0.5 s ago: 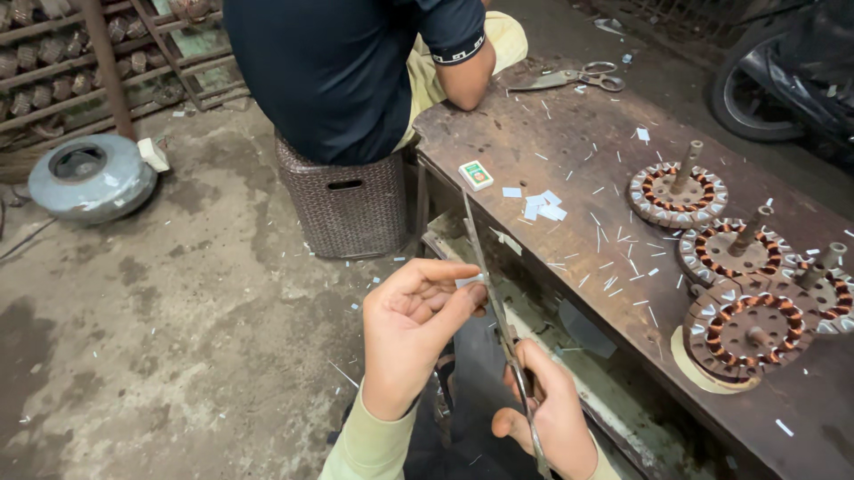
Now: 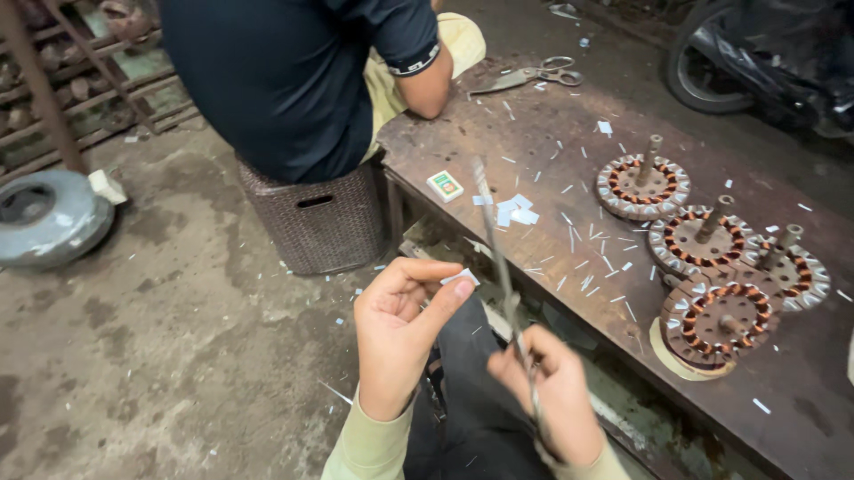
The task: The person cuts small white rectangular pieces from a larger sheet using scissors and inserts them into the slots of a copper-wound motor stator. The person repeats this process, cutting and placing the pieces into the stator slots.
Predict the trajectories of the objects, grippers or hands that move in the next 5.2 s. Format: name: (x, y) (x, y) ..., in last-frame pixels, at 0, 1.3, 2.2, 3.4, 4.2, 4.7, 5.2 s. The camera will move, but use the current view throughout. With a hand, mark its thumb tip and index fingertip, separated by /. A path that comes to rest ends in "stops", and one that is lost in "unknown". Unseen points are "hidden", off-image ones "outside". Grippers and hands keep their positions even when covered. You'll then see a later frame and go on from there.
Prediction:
large steel scissors: (516, 333) (563, 235) stops
copper-wound stator with partly filled slots: (722, 320) (722, 320) (722, 320) (700, 308) (735, 347) (734, 359) (732, 333)
small white insulation piece: (460, 279) (553, 312) (710, 337) (705, 275) (749, 341) (751, 361) (744, 327)
left hand: (461, 288)/(453, 270) (545, 309)/(546, 305) (662, 324)/(659, 305) (700, 284)/(687, 261) (735, 360)/(738, 324) (735, 383)/(745, 345) (732, 345)/(734, 313)
right hand: (493, 365)/(512, 368) (564, 307)/(565, 296) (703, 345)/(713, 343) (719, 279)/(719, 258) (748, 362)/(769, 334) (745, 382)/(767, 363) (750, 346)/(758, 320)

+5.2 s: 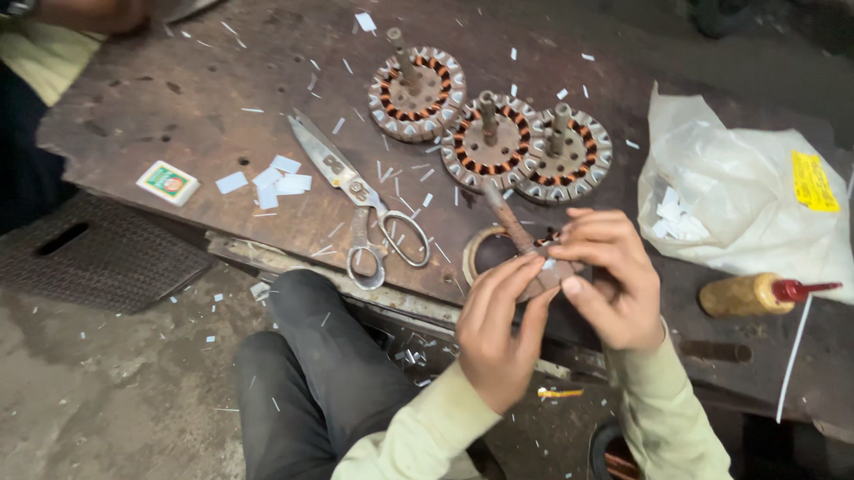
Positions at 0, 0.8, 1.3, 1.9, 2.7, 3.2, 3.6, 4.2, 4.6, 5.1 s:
large steel scissors: (358, 191) (358, 191) (372, 198) (398, 341) (404, 336) (399, 332) (398, 354) (385, 403) (378, 426) (383, 430)
copper-wound stator with partly filled slots: (540, 272) (530, 258) stops
small white insulation piece: hidden hidden hidden (323, 265) (371, 280) (362, 282) (342, 295) (272, 320) (261, 338) (256, 391)
left hand: (541, 290)/(532, 260) (423, 258)/(415, 246) (304, 183)/(305, 171) (339, 269)/(335, 246) (375, 287)/(372, 268) (366, 297)/(361, 272) (358, 304)/(355, 286) (274, 327)/(271, 292) (253, 350)/(245, 318) (246, 403)/(233, 365)
right hand: (561, 277)/(561, 249) (515, 252)/(517, 227) (378, 279)/(396, 249) (398, 394)/(396, 381) (373, 367)/(400, 366) (378, 371)/(397, 379) (374, 385)/(389, 392) outside/(391, 458) outside/(387, 478) outside

